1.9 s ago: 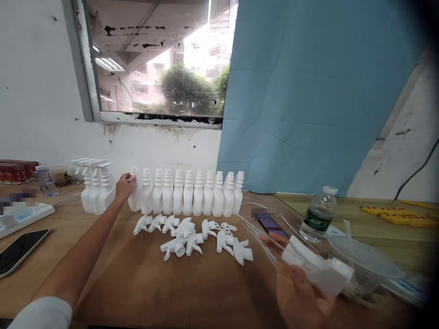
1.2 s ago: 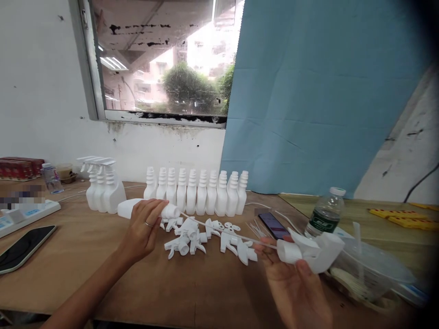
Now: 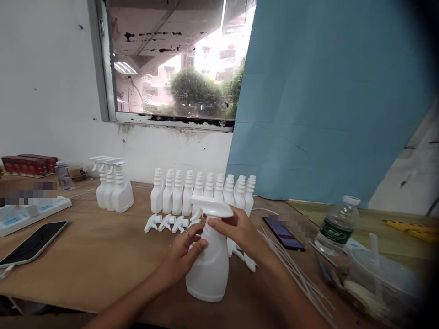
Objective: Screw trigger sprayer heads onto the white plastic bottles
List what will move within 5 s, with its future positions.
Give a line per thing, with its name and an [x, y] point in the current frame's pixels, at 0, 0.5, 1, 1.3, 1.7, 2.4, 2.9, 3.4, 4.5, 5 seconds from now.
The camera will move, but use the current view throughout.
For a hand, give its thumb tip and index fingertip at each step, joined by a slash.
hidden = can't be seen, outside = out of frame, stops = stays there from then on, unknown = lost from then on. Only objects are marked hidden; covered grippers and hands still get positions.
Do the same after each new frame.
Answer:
white plastic bottle: [208, 268] [208, 268] [206, 269] [208, 272] [210, 275] [212, 278] [177, 293] hidden [129, 192] [128, 193]
white trigger sprayer head: [211, 208] [213, 213] [212, 211] [215, 215] [217, 214] [218, 216] [176, 231] hidden [124, 165] [125, 164]
white trigger sprayer head: [247, 260] [247, 260] [247, 260] [247, 260] [247, 260] [247, 260] [247, 260] [247, 260] [247, 260] [245, 269]
left hand: [206, 240]/[210, 224] [214, 209]/[210, 206] [210, 210]/[208, 207] [209, 210]/[208, 206] [211, 211]/[209, 206] [190, 250]/[178, 210] unknown
right hand: [209, 221]/[207, 216] [212, 225]/[206, 214] [210, 222]/[204, 206] [212, 225]/[206, 219] [210, 227]/[206, 229] [204, 245]/[199, 237] [177, 281]/[173, 235] [234, 250]/[231, 242] [261, 245]/[258, 247] [244, 285]/[238, 269]

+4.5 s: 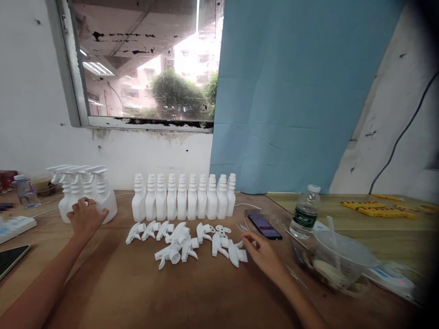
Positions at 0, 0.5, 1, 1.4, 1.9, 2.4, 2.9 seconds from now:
white trigger sprayer head: [237, 253] [222, 267] [189, 286] [187, 279] [188, 283] stops
small white gasket ring: hidden hidden hidden [225, 224] [207, 237] [191, 278] [191, 276]
left hand: [107, 205]/[94, 203] [166, 263]/[168, 241] [192, 311]/[203, 289] [189, 291]/[194, 275] [188, 296]/[193, 271] [192, 295]/[194, 278] [190, 293]/[193, 287]
right hand: [243, 239]/[240, 241] [228, 281]/[222, 266] [230, 229]/[223, 232] [228, 230]/[223, 229] [212, 238]/[209, 238] [200, 289]/[192, 283] [197, 290]/[188, 283]

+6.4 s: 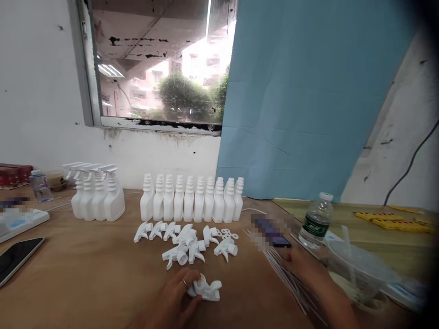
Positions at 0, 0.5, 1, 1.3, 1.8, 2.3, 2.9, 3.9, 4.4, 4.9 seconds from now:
white plastic bottle: [147, 200] [147, 200] [147, 200] [147, 200] [147, 200] [147, 200] [147, 200] [146, 209] [211, 265] [206, 276]
white trigger sprayer head: [205, 289] [206, 289] [203, 288] [201, 289] [196, 288] [203, 290] [246, 250] [265, 246] [215, 215] [206, 217]
thin translucent dip tube: [278, 259] [270, 231] [218, 238] [211, 231] [197, 240] [201, 261] [206, 232] [210, 228] hidden hidden
left hand: [196, 297]/[203, 282] [195, 297]/[202, 283] [198, 296]/[200, 279] [198, 297]/[201, 277] [198, 297]/[198, 276] [198, 294]/[198, 272] [162, 212]/[160, 205] [163, 219]/[175, 207] [207, 258]/[211, 234] [187, 219]/[186, 208]
right hand: [286, 259]/[290, 266] [272, 233]/[273, 235] [216, 231]/[221, 251] [203, 238]/[210, 258] [193, 246]/[205, 265] [198, 254]/[196, 257] [251, 253]/[248, 242] [266, 255]/[269, 244] [223, 217]/[217, 216] [207, 231]/[205, 216]

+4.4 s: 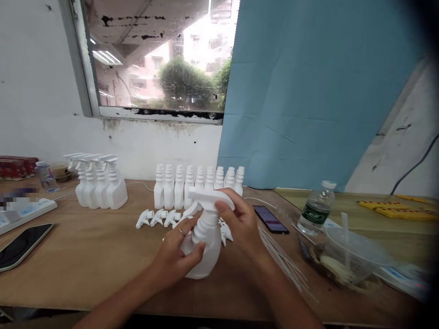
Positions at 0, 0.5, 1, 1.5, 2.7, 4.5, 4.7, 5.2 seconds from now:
white plastic bottle: [204, 247] [196, 255] [198, 258] [198, 258] [152, 274] [125, 192] stops
white trigger sprayer head: [209, 200] [199, 203] [202, 205] [201, 204] [142, 217] [117, 161] stops
left hand: [202, 242]/[206, 219] [182, 205]/[182, 195] [198, 199]/[199, 196] [196, 198]/[199, 195] [137, 282]/[134, 266] [128, 193]/[116, 191] [128, 193]/[116, 188] [151, 210]/[150, 207]
right hand: [217, 202]/[211, 201] [201, 216]/[201, 203] [200, 221]/[207, 192] [201, 216]/[198, 205] [166, 260]/[163, 229] unknown

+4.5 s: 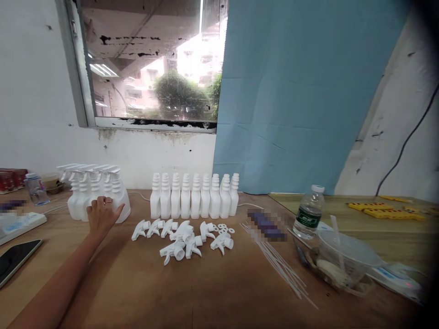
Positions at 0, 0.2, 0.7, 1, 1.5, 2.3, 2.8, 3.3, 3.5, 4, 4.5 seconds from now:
white trigger sprayer head: [141, 228] [141, 228] [145, 227] [142, 229] [137, 217] [198, 276] [193, 278] [195, 276] [196, 276] [197, 280] [196, 281]
small white gasket ring: [231, 230] [231, 230] [231, 230] [231, 232] [226, 225] [197, 268] [195, 272] [196, 270] [197, 271] hidden hidden
left hand: [123, 203]/[111, 201] [124, 203]/[111, 198] [148, 221]/[147, 217] [145, 238]/[148, 223] [134, 222]/[135, 220] [189, 282]/[192, 289] [194, 293]/[199, 274] [195, 291]/[201, 281] [194, 293]/[202, 281] [194, 291]/[204, 278] [193, 294]/[197, 278]

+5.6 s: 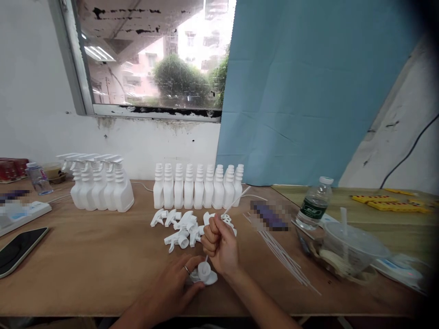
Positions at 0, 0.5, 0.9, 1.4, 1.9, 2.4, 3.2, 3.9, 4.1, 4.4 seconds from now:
white plastic bottle: [158, 189] [158, 189] [158, 189] [158, 189] [158, 189] [158, 189] [145, 182] [151, 192] [153, 196] [163, 210]
white trigger sprayer head: [204, 274] [204, 274] [202, 276] [201, 275] [201, 275] [202, 275] [247, 245] [307, 203] [309, 205] [302, 208]
thin translucent dip tube: [223, 218] [223, 215] [228, 223] [228, 227] [226, 224] [206, 241] [219, 216] [230, 193] [230, 195] [229, 202]
left hand: [200, 286]/[206, 261] [200, 284]/[206, 261] [201, 285]/[204, 268] [202, 284]/[204, 272] [203, 285]/[204, 271] [200, 285]/[203, 269] [158, 173]/[154, 170] [161, 192]/[165, 179] [167, 200]/[176, 186] [177, 210]/[191, 192]
right hand: [219, 214]/[221, 236] [214, 219]/[218, 240] [216, 227]/[212, 247] [216, 228]/[211, 248] [212, 229]/[209, 249] [206, 234]/[203, 234] unknown

